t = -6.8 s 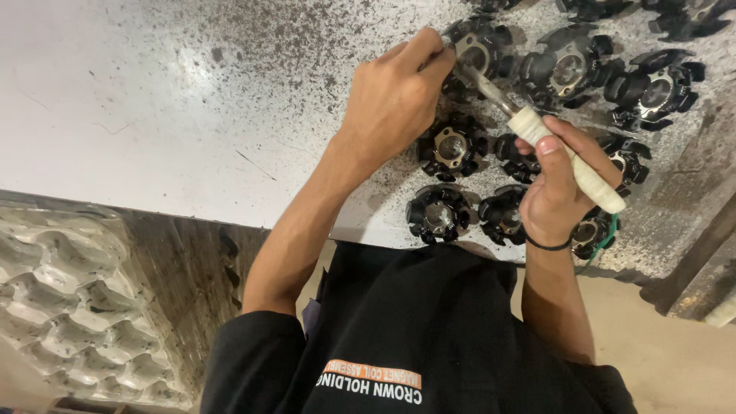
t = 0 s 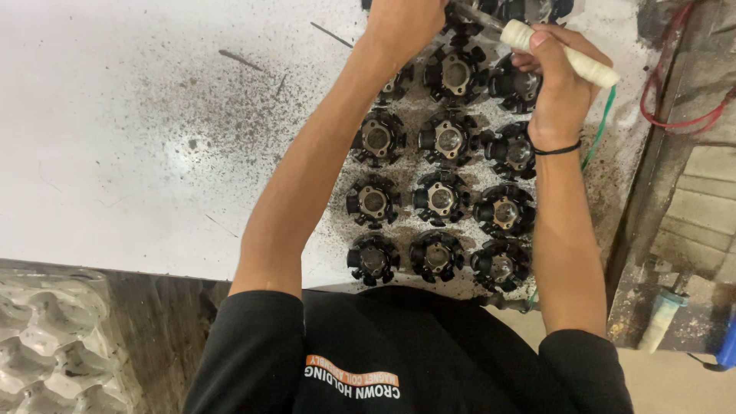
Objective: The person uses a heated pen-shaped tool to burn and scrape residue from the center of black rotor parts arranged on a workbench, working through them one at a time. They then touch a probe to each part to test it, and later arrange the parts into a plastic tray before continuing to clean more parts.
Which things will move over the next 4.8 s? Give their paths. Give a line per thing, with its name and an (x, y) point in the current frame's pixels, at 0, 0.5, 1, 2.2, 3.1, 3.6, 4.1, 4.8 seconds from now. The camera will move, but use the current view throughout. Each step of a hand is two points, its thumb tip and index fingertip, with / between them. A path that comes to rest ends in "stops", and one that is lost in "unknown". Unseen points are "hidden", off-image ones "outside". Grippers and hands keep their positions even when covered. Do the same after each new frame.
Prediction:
white-handled soldering iron: (531, 41) (531, 41) (569, 63) (514, 120) (542, 125) (507, 197) stops
right hand: (542, 38)/(535, 31) (540, 39)/(539, 28) (585, 61)/(578, 47) (524, 119)/(522, 110) (557, 133)/(558, 120) (513, 202)/(534, 192) (515, 195)/(521, 186) (518, 199)/(521, 188)

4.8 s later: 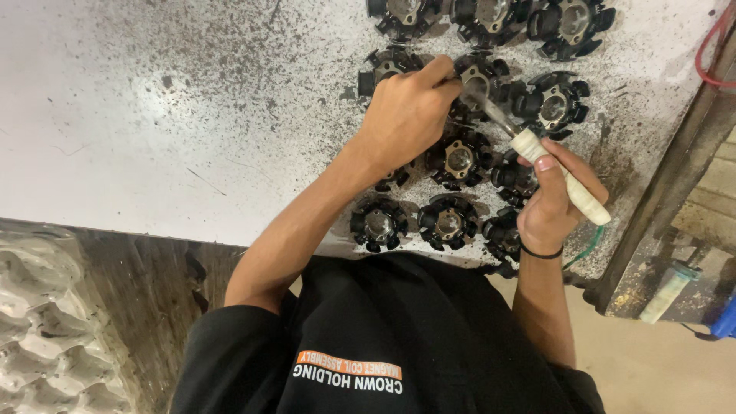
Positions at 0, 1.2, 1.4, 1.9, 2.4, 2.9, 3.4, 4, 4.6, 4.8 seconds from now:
white-handled soldering iron: (537, 154) (510, 230) (511, 228) (510, 228) (512, 229) (542, 274) (481, 297) (476, 299) stops
thin solder wire: hidden (343, 217) (332, 214) (311, 237) (294, 255) hidden hidden hidden hidden hidden
left hand: (442, 97)/(455, 89) (430, 175)/(438, 165) (433, 177)/(438, 167) (427, 178)/(441, 163) (427, 175)/(440, 160) (414, 200)/(423, 184) (407, 244)/(423, 227) stops
right hand: (546, 162)/(550, 149) (508, 233)/(518, 220) (515, 230)/(521, 218) (513, 234)/(519, 223) (518, 236)/(545, 228) (551, 286)/(575, 274) (483, 313)/(489, 299) (475, 316)/(479, 300) stops

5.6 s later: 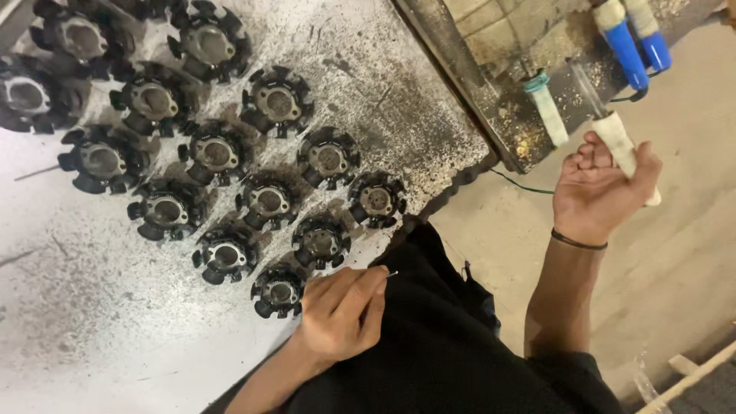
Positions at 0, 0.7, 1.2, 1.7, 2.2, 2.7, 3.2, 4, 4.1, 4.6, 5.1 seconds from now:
white-handled soldering iron: (614, 136) (572, 65) stops
blue-handled soldering iron: (614, 28) (614, 21) (509, 187) (423, 170) (504, 190) (493, 217) (492, 204) (498, 204) (502, 197) (458, 161) (450, 146)
thin solder wire: (390, 274) (431, 263) (480, 227) (452, 198) (367, 210) (375, 210) (376, 208) (378, 207) (376, 206) (317, 164) (330, 164)
left hand: (378, 278)/(382, 267) (414, 263)/(423, 253) (471, 234)/(477, 221) (437, 212)/(441, 204) (359, 229)/(365, 211) (375, 230)/(373, 210) (373, 230)/(373, 209) (376, 226)/(374, 208) (374, 219)/(372, 205) (317, 191)/(313, 158) (334, 182)/(327, 165)
right hand: (659, 143)/(617, 125) (610, 57)/(628, 38) (500, 202)/(529, 196) (425, 247)/(434, 186) (520, 188)/(507, 169) (485, 224)/(478, 208) (485, 211)/(476, 196) (497, 203)/(486, 193) (505, 196)/(494, 185) (452, 164)/(451, 143) (446, 148)/(438, 138)

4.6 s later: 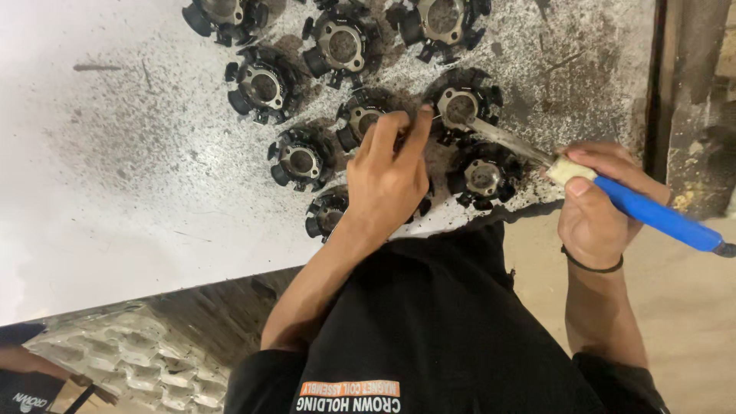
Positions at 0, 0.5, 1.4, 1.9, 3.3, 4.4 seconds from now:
blue-handled soldering iron: (591, 184) (594, 162) (600, 168) (651, 122) (580, 75) outside
left hand: (415, 141)/(432, 105) (437, 139)/(441, 119) (428, 145)/(437, 122) (392, 143)/(410, 114) (413, 36)/(418, 24) outside
right hand: (580, 183)/(591, 158) (585, 162)/(580, 145) (598, 158)/(591, 145) (654, 120)/(662, 100) (586, 71)/(614, 47) outside

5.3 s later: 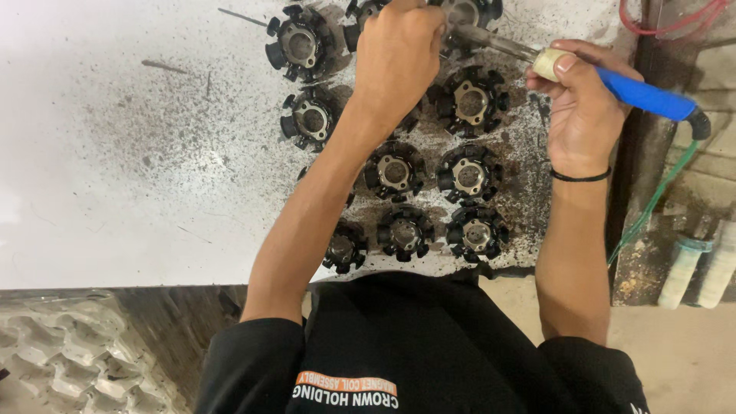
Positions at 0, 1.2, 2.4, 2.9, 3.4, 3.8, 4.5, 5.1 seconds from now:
blue-handled soldering iron: (573, 72) outside outside outside outside outside outside outside
red test probe lead: (673, 28) (673, 28) (673, 28) (673, 28) (673, 28) (673, 28) (673, 28) outside
right hand: (571, 62)/(566, 45) outside outside outside outside outside outside outside

